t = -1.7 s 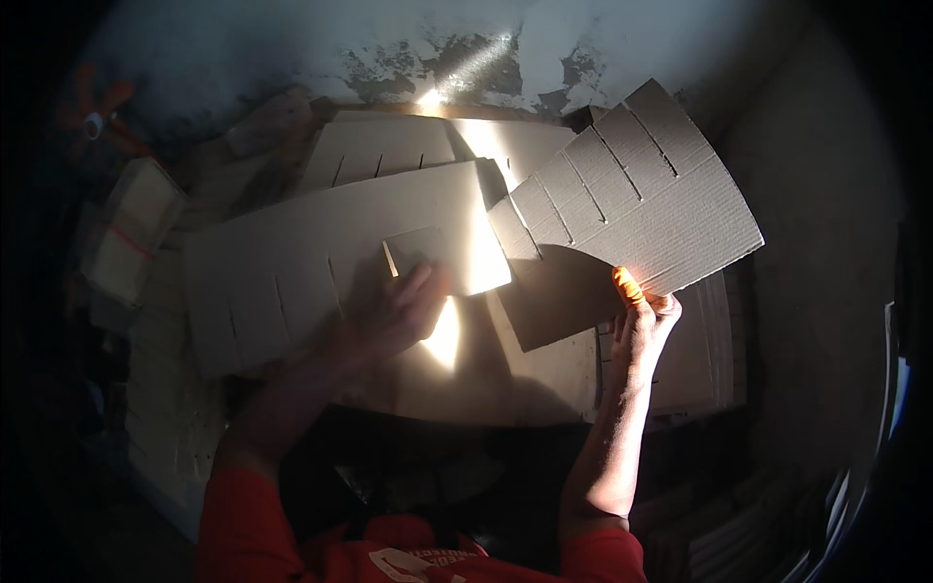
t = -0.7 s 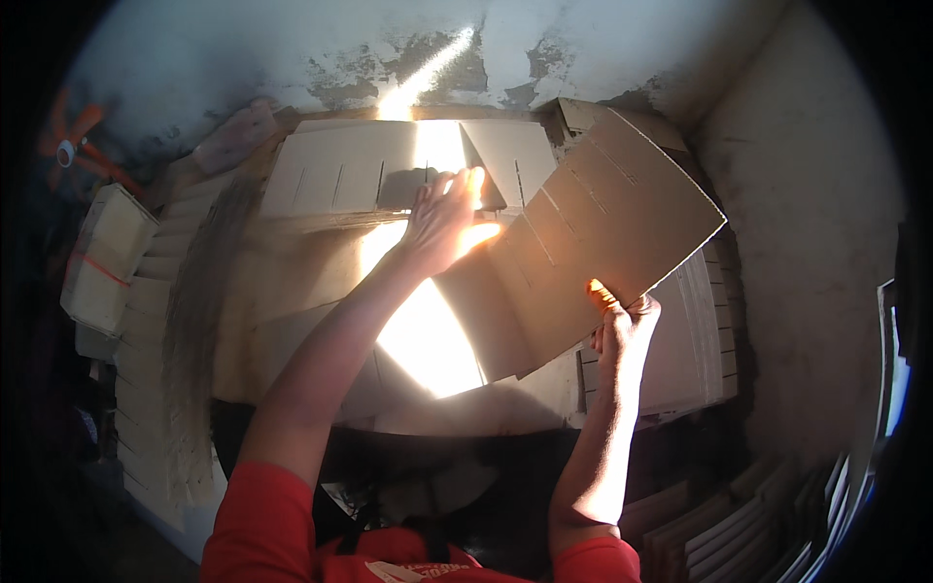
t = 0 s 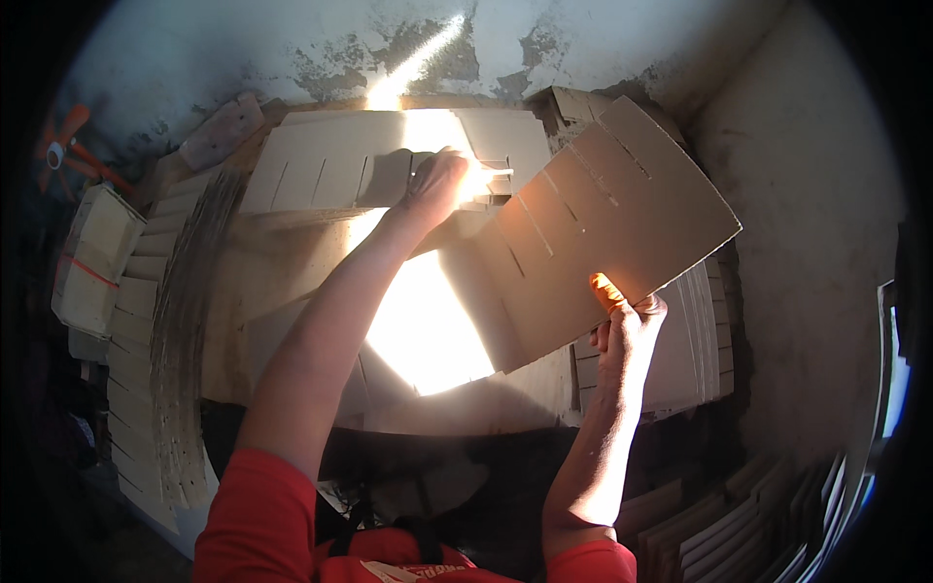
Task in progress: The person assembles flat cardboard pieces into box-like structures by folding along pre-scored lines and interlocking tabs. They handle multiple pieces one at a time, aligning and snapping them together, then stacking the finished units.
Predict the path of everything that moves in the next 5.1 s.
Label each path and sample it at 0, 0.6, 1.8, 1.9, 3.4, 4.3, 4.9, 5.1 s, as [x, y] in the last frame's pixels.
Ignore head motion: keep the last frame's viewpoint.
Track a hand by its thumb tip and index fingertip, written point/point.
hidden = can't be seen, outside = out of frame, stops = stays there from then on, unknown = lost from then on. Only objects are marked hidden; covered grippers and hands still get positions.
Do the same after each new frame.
slotted cardboard cross piece: [605, 240] [604, 230] [610, 230] [605, 230] [581, 214] [582, 218] [587, 215] [590, 216]
long slotted cardboard strip: [382, 335] [377, 335] [389, 352] [386, 356] hidden hidden hidden hidden
long slotted cardboard strip: [391, 160] [361, 177] [413, 300] [407, 305] hidden hidden hidden hidden
long slotted cardboard strip: hidden hidden [395, 162] [390, 165] [332, 266] [367, 307] [375, 303] [377, 300]
left hand: [480, 174]/[468, 171] [459, 187]/[463, 160] [472, 200]/[475, 192] [472, 194]/[474, 189] [500, 299]/[500, 297] [460, 208]/[464, 188] [453, 156]/[453, 156] [469, 164]/[475, 155]
right hand: [600, 277]/[608, 291] [613, 285]/[612, 286] [592, 272]/[593, 280] [590, 271]/[591, 280] [598, 274]/[596, 277] stops

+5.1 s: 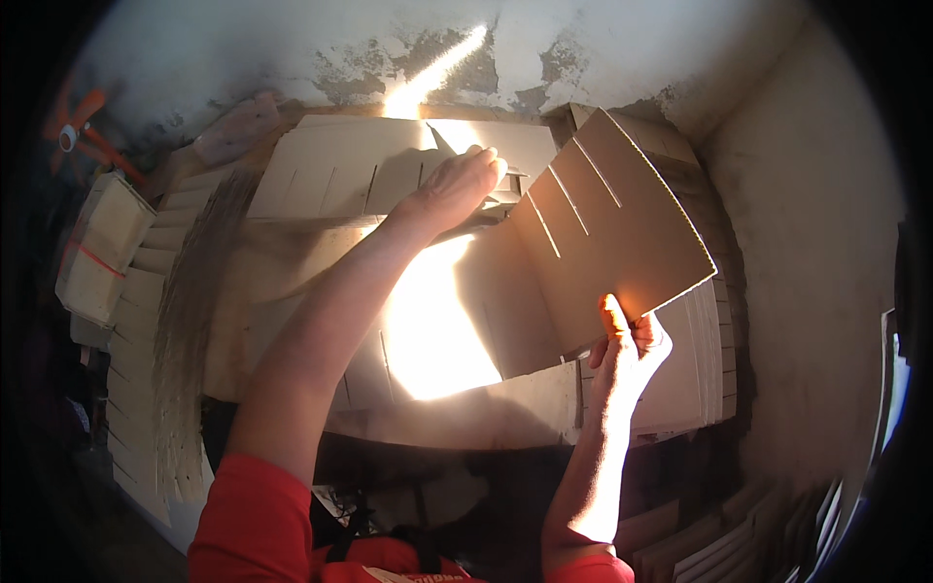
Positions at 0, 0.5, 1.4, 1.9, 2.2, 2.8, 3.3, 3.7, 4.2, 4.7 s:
slotted cardboard cross piece: [605, 240] [601, 243] [609, 245] [614, 245] [604, 242] [609, 242] [611, 241] [630, 251] stops
long slotted cardboard strip: [401, 172] [382, 183] [386, 322] [391, 331] [387, 338] [423, 320] [399, 342] hidden hidden hidden
long slotted cardboard strip: hidden hidden [395, 166] [395, 166] [387, 170] [420, 166] [414, 203] [433, 305] [470, 291] [450, 290]
left hand: [486, 180]/[492, 171] [501, 219]/[500, 217] [547, 273]/[544, 236] [485, 209]/[474, 200] [445, 209]/[466, 185] [500, 157]/[504, 149] [529, 249]/[529, 236] [557, 347]/[565, 308] [473, 195]/[471, 182] [482, 207]/[473, 204]
right hand: [611, 295]/[610, 297] [608, 293]/[605, 295] [603, 299]/[605, 307] [615, 297]/[616, 305] [614, 301]/[610, 309] [604, 301]/[608, 298] [610, 297]/[618, 293] [639, 322]/[645, 308] [645, 305]/[645, 314] [645, 306]/[646, 308]

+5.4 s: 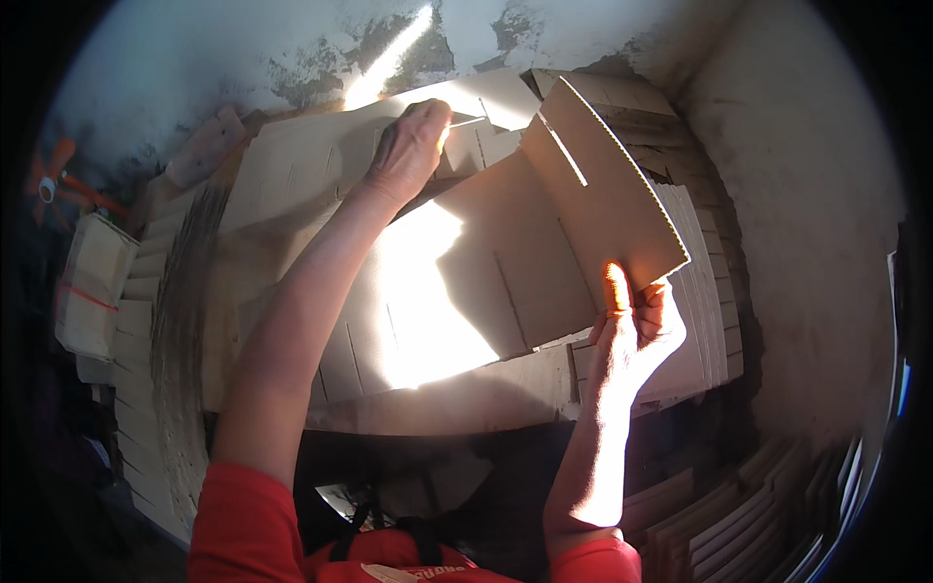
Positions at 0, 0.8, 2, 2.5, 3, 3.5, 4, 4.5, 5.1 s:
slotted cardboard cross piece: [595, 211] [571, 222] [465, 369] [451, 384] [484, 333] [519, 302] [487, 323] stops
long slotted cardboard strip: hidden hidden [307, 390] [303, 385] [356, 365] [341, 382] [346, 423] [317, 428] [317, 428]
long slotted cardboard strip: hidden hidden [311, 366] [311, 355] [350, 322] [337, 346] [329, 392] [302, 400] [302, 400]
long slotted cardboard strip: hidden hidden [298, 367] [306, 348] [337, 300] [314, 327] [303, 364] [283, 369] [283, 369]
long slotted cardboard strip: hidden hidden [293, 362] [296, 346] [322, 281] [295, 314] [281, 334] [256, 344] [256, 344]
long slotted cardboard strip: [401, 284] [363, 339] [304, 338] [319, 302] [318, 259] [312, 267] [333, 244] [299, 257] [307, 249]
long slotted cardboard strip: [372, 157] [368, 177] [283, 354] [297, 309] [302, 253] [296, 257] [324, 219] [288, 235] [306, 220]
slotted cardboard cross piece: [659, 299] [659, 299] [659, 299] [659, 299] [659, 299] [659, 299] [659, 299] [628, 278] [709, 252]
left hand: [433, 127]/[442, 115] [493, 198]/[511, 176] [236, 400]/[238, 381] [248, 378]/[240, 347] [220, 410]/[153, 385] [170, 357]/[189, 331] [165, 310]/[188, 283] [171, 372]/[186, 349] [236, 278]/[238, 252]
right hand: [615, 265]/[615, 274] [587, 278]/[641, 233] [471, 216]/[498, 127] [415, 446]/[430, 424] [510, 412]/[503, 403] [593, 363]/[593, 356] [667, 339]/[697, 309] [678, 330]/[704, 316] [750, 325]/[757, 317]

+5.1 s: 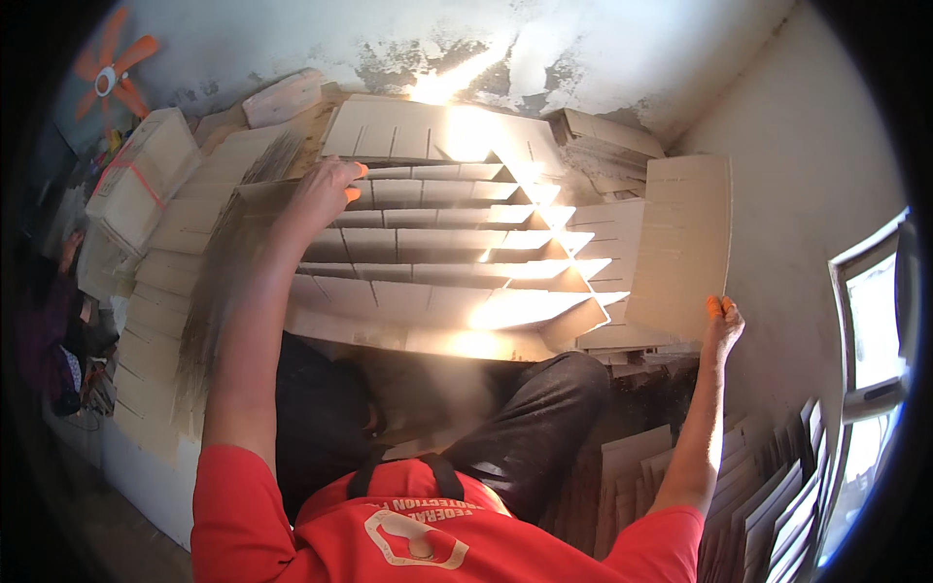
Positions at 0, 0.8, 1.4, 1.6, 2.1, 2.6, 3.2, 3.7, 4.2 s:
slotted cardboard cross piece: [551, 240] [535, 266] hidden hidden hidden hidden hidden [507, 265] hidden
long slotted cardboard strip: [415, 305] [404, 319] [400, 328] stops
long slotted cardboard strip: [415, 273] [396, 288] stops
long slotted cardboard strip: [408, 245] [387, 247] [389, 244] [392, 243] [389, 246] [386, 253] [399, 261] stops
long slotted cardboard strip: [394, 172] [381, 182] [378, 182] [382, 184] [374, 187] [374, 187] [370, 191] [363, 191] [360, 186]
slotted cardboard cross piece: [682, 248] [599, 202] [591, 211] [585, 213] [578, 213] [555, 215] [560, 210] [551, 217] [520, 227]
left hand: [349, 187]/[358, 168] [477, 298]/[480, 272] [481, 308]/[484, 303] [499, 301]/[497, 282] [467, 266]/[472, 262] [482, 264]/[477, 257] [426, 179]/[426, 163] [421, 176]/[424, 167] [420, 172]/[425, 165]
right hand: [713, 299]/[718, 296] [687, 249]/[693, 198] [669, 246]/[673, 197] [664, 250]/[669, 202] [656, 252]/[665, 204] [634, 259]/[637, 209] [638, 266]/[640, 215] [631, 269]/[627, 219] [584, 265]/[569, 219]

